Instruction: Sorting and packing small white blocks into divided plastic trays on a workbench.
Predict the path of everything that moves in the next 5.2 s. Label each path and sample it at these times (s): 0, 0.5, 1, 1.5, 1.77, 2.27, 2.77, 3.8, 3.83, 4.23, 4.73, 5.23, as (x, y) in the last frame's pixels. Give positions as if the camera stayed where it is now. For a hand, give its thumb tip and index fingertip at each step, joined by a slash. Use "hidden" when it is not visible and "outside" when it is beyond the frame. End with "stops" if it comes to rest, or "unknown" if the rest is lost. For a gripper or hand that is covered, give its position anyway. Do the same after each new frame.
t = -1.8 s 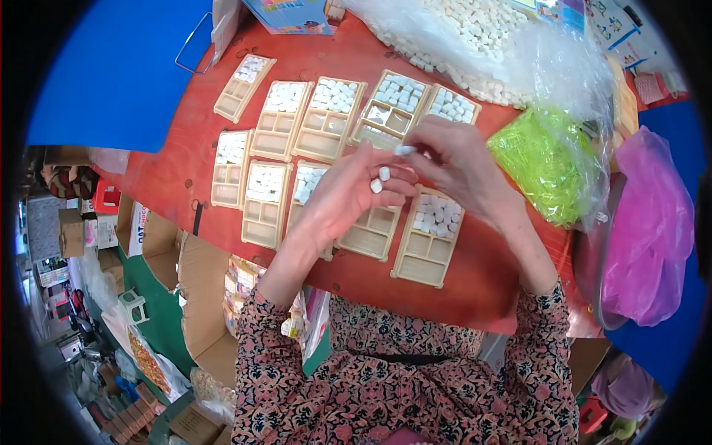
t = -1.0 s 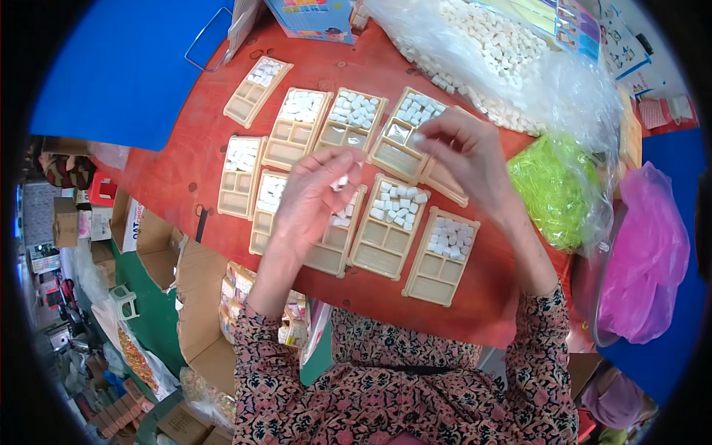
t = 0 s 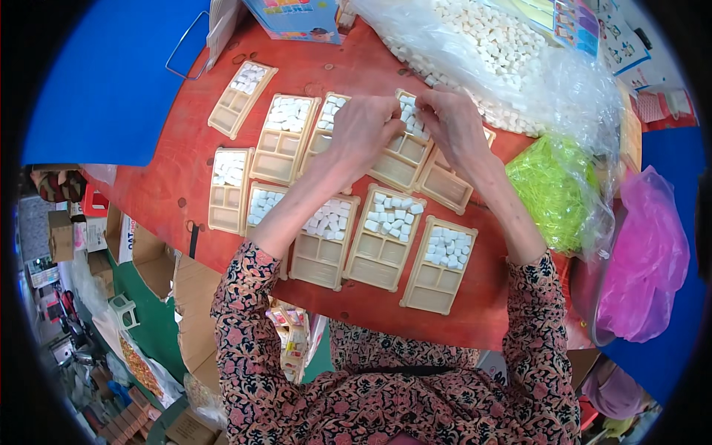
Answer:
handful of small white blocks: (379, 120) (384, 121) (388, 122) (383, 120) (377, 120) (378, 122) (374, 122) (363, 195) (364, 195) (373, 190) (373, 177) (353, 196)
small white block: hidden hidden hidden hidden hidden hidden hidden (395, 201) (395, 201) (404, 196) (412, 184) hidden
left hand: (402, 123)/(393, 119) (405, 126)/(399, 121) (402, 125)/(397, 122) (396, 123)/(392, 120) (394, 123)/(388, 118) (396, 127)/(392, 119) (389, 126)/(383, 126) (382, 200)/(385, 195) (383, 201)/(386, 195) (388, 198)/(391, 188) (393, 177)/(396, 177) (336, 171)/(366, 173)
right hand: (424, 112)/(422, 107) (420, 113)/(419, 109) (420, 114)/(418, 110) (421, 120)/(418, 113) (421, 125)/(414, 117) (427, 110)/(422, 101) (388, 158)/(402, 111) (409, 211)/(408, 203) (408, 210)/(408, 201) (410, 202)/(406, 194) (399, 194)/(394, 178) (522, 14)/(521, 1)

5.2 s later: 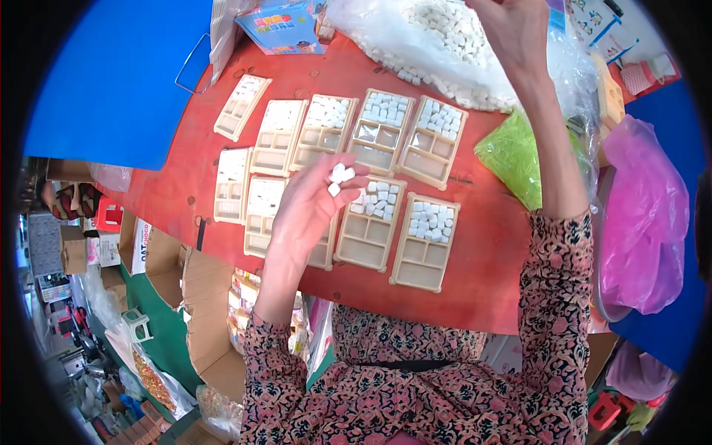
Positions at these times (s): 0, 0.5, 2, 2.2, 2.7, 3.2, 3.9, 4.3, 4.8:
handful of small white blocks: (339, 177) (299, 206) (366, 256) (370, 255) (363, 248) (404, 92) hidden hidden hidden
left hand: (322, 154)/(351, 157) (287, 196)/(304, 187) (370, 254)/(380, 244) (374, 254)/(383, 245) (360, 246)/(371, 235) (402, 78)/(412, 71) (367, 44)/(369, 44) (262, 99)/(247, 81) (271, 103)/(256, 80)
right hand: outside (430, 111)/(413, 86) (423, 267)/(420, 217) (422, 267)/(419, 217) (421, 257)/(420, 207) (446, 277)/(456, 232) (438, 282)/(448, 235) (444, 281)/(457, 239) (451, 276)/(459, 239)

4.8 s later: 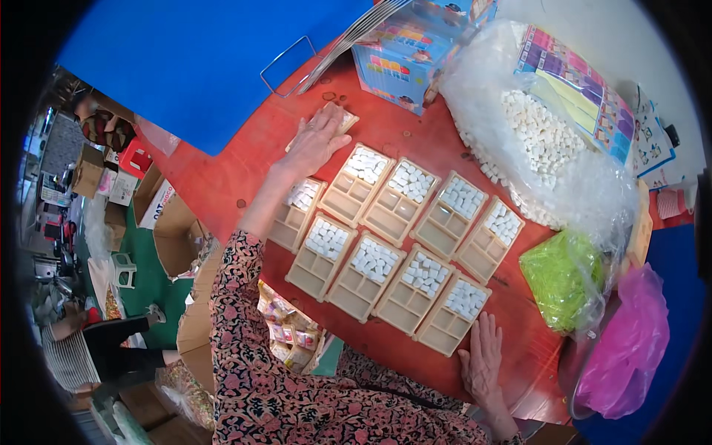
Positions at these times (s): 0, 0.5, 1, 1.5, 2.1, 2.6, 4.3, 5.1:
left hand: (350, 140)/(341, 109) (341, 122)/(341, 112) (329, 109)/(327, 107) (479, 93)/(474, 93) (354, 109)/(357, 102) (336, 118)/(332, 115) (356, 138)/(335, 107) (352, 148)/(340, 117)

